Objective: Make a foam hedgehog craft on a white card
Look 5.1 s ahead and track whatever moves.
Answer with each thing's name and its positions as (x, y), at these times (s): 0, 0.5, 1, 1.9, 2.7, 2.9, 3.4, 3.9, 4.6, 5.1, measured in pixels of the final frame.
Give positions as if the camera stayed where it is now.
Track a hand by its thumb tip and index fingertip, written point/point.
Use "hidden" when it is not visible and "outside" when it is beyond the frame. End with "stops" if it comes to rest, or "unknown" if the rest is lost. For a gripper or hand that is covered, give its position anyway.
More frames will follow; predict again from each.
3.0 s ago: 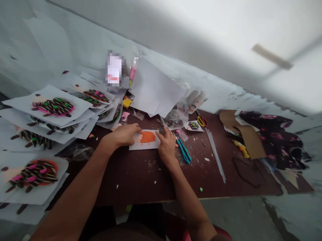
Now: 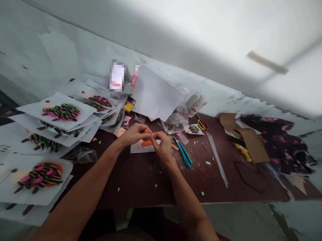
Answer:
small plastic bag of orange foam clay: (146, 133) (141, 128) hidden hidden hidden hidden hidden hidden hidden hidden
left hand: (151, 137)/(151, 136) (142, 127)/(144, 122) (140, 131)/(140, 133) (135, 147)/(140, 135) stops
right hand: (152, 137)/(151, 139) (153, 135)/(155, 137) (148, 144)/(147, 144) (145, 143)/(144, 144) (149, 145)/(142, 144) (146, 147)/(141, 144) (149, 146)/(143, 144) (147, 146)/(142, 144) (147, 148)/(141, 143) (154, 146)/(147, 142)

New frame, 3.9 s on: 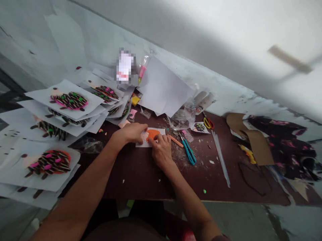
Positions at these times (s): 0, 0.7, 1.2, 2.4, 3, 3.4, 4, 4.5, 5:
left hand: (140, 142)/(146, 132) (140, 142)/(146, 132) (140, 141)/(145, 132) (140, 142)/(145, 132) (141, 141)/(145, 131) (146, 131)/(147, 130) (148, 118)/(146, 116) (153, 121)/(147, 119) (151, 116)/(145, 115)
right hand: (152, 142)/(147, 139) (153, 143)/(146, 138) (159, 142)/(152, 137) (156, 143)/(148, 136) (158, 140)/(150, 132) (172, 136)/(166, 131) (167, 135)/(162, 132) (152, 127)/(152, 128) (158, 122)/(158, 126)

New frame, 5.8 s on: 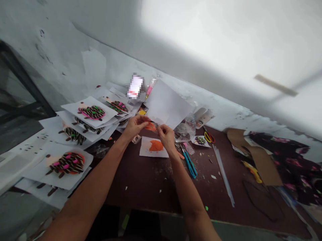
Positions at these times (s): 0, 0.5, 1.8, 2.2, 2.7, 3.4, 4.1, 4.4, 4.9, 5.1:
small plastic bag of orange foam clay: (150, 127) (153, 128) (153, 132) stops
small plastic bag of brown foam clay: hidden hidden hidden (152, 124) (152, 126) (158, 129) (156, 133) (154, 135) (151, 139) (150, 140)
left hand: (149, 123)/(148, 119) (143, 127)/(147, 128) (142, 137)/(148, 137) (140, 135)/(146, 135) (145, 128)/(148, 123) (159, 128)/(155, 128) (159, 131)/(154, 127) (159, 132)/(153, 129) (159, 132)/(155, 135) (160, 134)/(156, 137)
right hand: (158, 126)/(157, 132) (161, 127)/(159, 129) (156, 135)/(155, 134) (152, 128)/(153, 129) (156, 124)/(154, 127) (165, 132)/(165, 132) (161, 134)/(159, 132) (157, 136)/(155, 135) (160, 134)/(160, 135) (158, 136)/(156, 135)

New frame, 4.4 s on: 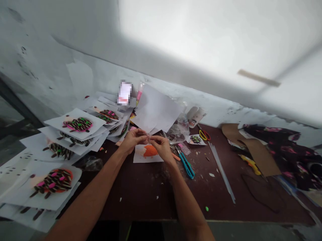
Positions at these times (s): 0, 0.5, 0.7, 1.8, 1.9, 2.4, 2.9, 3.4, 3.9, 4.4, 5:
small plastic bag of brown foam clay: (146, 139) (143, 144) (142, 145) (142, 147) (141, 146) (140, 147) (139, 147) (134, 151) (133, 152) stops
left hand: (150, 136)/(145, 134) (150, 136)/(148, 140) (151, 138)/(149, 141) (152, 142)/(148, 146) (150, 139)/(147, 142) (150, 140)/(149, 141) (150, 139)/(148, 140) (141, 143)/(141, 145) stops
right hand: (149, 140)/(147, 139) (152, 137)/(152, 139) (150, 140)/(148, 139) (156, 147)/(155, 148) (158, 147)/(156, 146) (154, 153)/(155, 157) (155, 156)/(153, 155) (154, 155)/(151, 157) (153, 155)/(152, 157) (153, 158)/(151, 158) (155, 161)/(152, 155)

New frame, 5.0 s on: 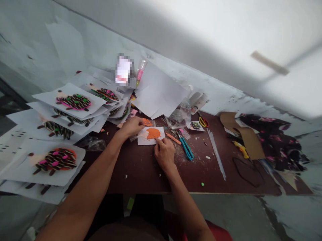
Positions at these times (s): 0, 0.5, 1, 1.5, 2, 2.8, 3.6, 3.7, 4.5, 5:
left hand: (142, 126)/(143, 129) (143, 127)/(144, 129) (143, 126)/(144, 129) (143, 127)/(144, 129) (142, 127)/(144, 129) (142, 126)/(144, 129) (143, 127)/(143, 129) (145, 127)/(143, 130) (154, 133)/(148, 139) (141, 124)/(144, 125)
right hand: (157, 144)/(155, 138) (156, 146)/(154, 139) (156, 145)/(155, 142) (157, 146)/(154, 140) (158, 147)/(154, 138) (158, 148)/(154, 139) (160, 146)/(155, 139) (161, 144)/(157, 138) (155, 134)/(152, 137) (152, 139)/(152, 142)

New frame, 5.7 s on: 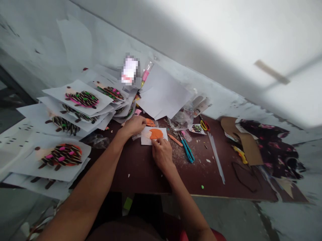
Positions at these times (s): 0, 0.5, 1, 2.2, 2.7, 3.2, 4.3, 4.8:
small plastic bag of brown foam clay: (137, 136) (137, 137) (137, 137) (137, 137) (136, 137) (136, 137) (137, 136) (146, 132)
left hand: (143, 125)/(146, 127) (143, 129)/(147, 129) (142, 129)/(147, 129) (143, 129)/(147, 129) (143, 128)/(147, 129) (143, 128)/(147, 129) (143, 126)/(147, 127) (156, 116)/(155, 121)
right hand: (154, 144)/(151, 142) (154, 144)/(152, 144) (154, 149)/(153, 145) (155, 148)/(152, 141) (155, 147)/(151, 140) (154, 148)/(151, 141) (164, 147)/(160, 144) (150, 133)/(149, 136)

